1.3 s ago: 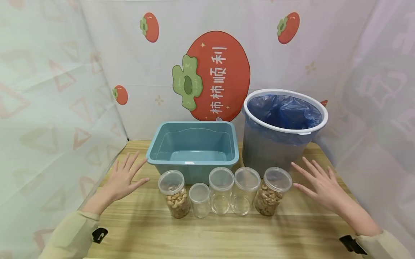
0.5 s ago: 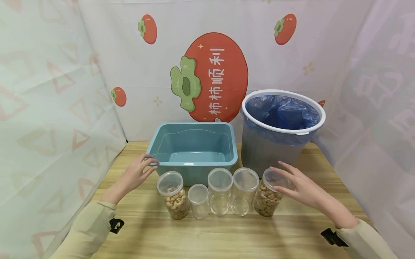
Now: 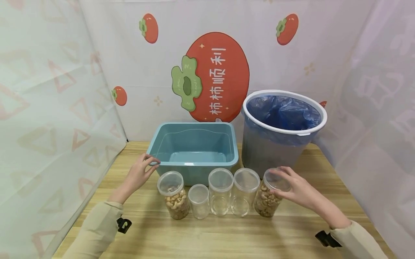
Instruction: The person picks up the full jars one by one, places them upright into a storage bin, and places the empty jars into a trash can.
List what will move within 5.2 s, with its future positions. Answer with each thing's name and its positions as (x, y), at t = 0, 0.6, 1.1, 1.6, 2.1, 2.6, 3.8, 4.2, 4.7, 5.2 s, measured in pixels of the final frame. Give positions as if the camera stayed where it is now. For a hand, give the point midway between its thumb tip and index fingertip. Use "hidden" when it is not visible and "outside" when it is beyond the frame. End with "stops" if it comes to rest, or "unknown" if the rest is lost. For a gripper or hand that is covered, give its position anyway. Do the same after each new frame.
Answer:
clear lidded jar of cashews: (271, 193) (272, 188) (280, 171) (278, 154) (267, 137) (244, 129) (218, 145) (219, 151) (219, 156) (218, 156)
right hand: (272, 183) (275, 175) (281, 155) (279, 137) (268, 117) (242, 107) (213, 134) (215, 144) (216, 152) (216, 154)

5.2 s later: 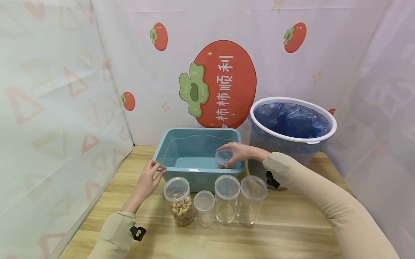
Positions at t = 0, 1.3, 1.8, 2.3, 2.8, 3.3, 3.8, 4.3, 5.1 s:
clear lidded jar of cashews: (180, 202) (180, 202) (180, 202) (180, 202) (180, 202) (180, 201) (180, 201) (178, 200) (181, 180)
right hand: (222, 159) (214, 164) (198, 174) (183, 186) (177, 190) (174, 192) (173, 193) (172, 188) (177, 161)

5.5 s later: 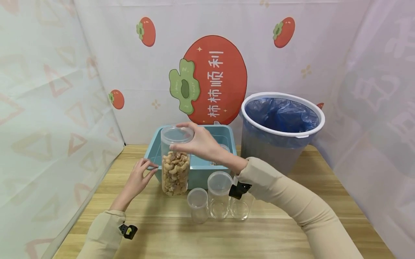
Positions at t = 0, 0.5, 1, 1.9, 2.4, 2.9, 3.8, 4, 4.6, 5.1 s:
clear lidded jar of cashews: (176, 160) (186, 140) (186, 139) (192, 147) (193, 154) stops
left hand: (156, 170) (156, 170) (156, 170) (156, 170) (156, 170) (156, 170) (156, 170) (156, 170) (158, 171) (175, 184)
right hand: (173, 136) (184, 116) (183, 115) (186, 131) (188, 144) (188, 153) (190, 154) (190, 151) (205, 142) (234, 135)

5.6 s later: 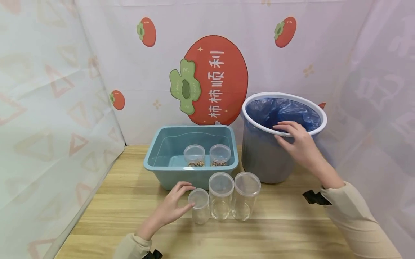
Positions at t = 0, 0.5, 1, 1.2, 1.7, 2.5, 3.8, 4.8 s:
small empty translucent jar: (200, 206) (200, 206) (199, 206) (200, 206) (198, 206) (185, 193) (201, 133) (251, 101)
left hand: (195, 198) (201, 200) (203, 202) (203, 202) (200, 201) (183, 185) (196, 125) (248, 93)
right hand: (276, 133) (299, 138) stops

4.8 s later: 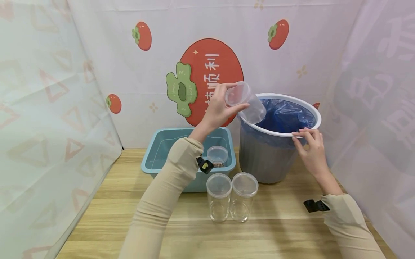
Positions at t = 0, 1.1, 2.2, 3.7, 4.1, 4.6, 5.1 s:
small empty translucent jar: (246, 102) (262, 125) hidden hidden hidden hidden hidden
tall empty clear jar: (219, 197) (219, 197) (219, 197) (219, 197) (219, 197) (219, 195) (215, 189)
left hand: (243, 94) (257, 115) (236, 160) (224, 188) (225, 190) (223, 188) (218, 182)

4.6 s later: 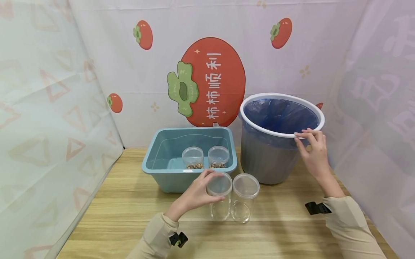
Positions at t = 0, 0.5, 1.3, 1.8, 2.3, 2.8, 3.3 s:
tall empty clear jar: (220, 196) (215, 190) (212, 174) (213, 162) (216, 143) (222, 122) (230, 105)
left hand: (224, 189) (218, 183) (213, 165) (213, 150) (214, 131) (214, 109) (217, 95)

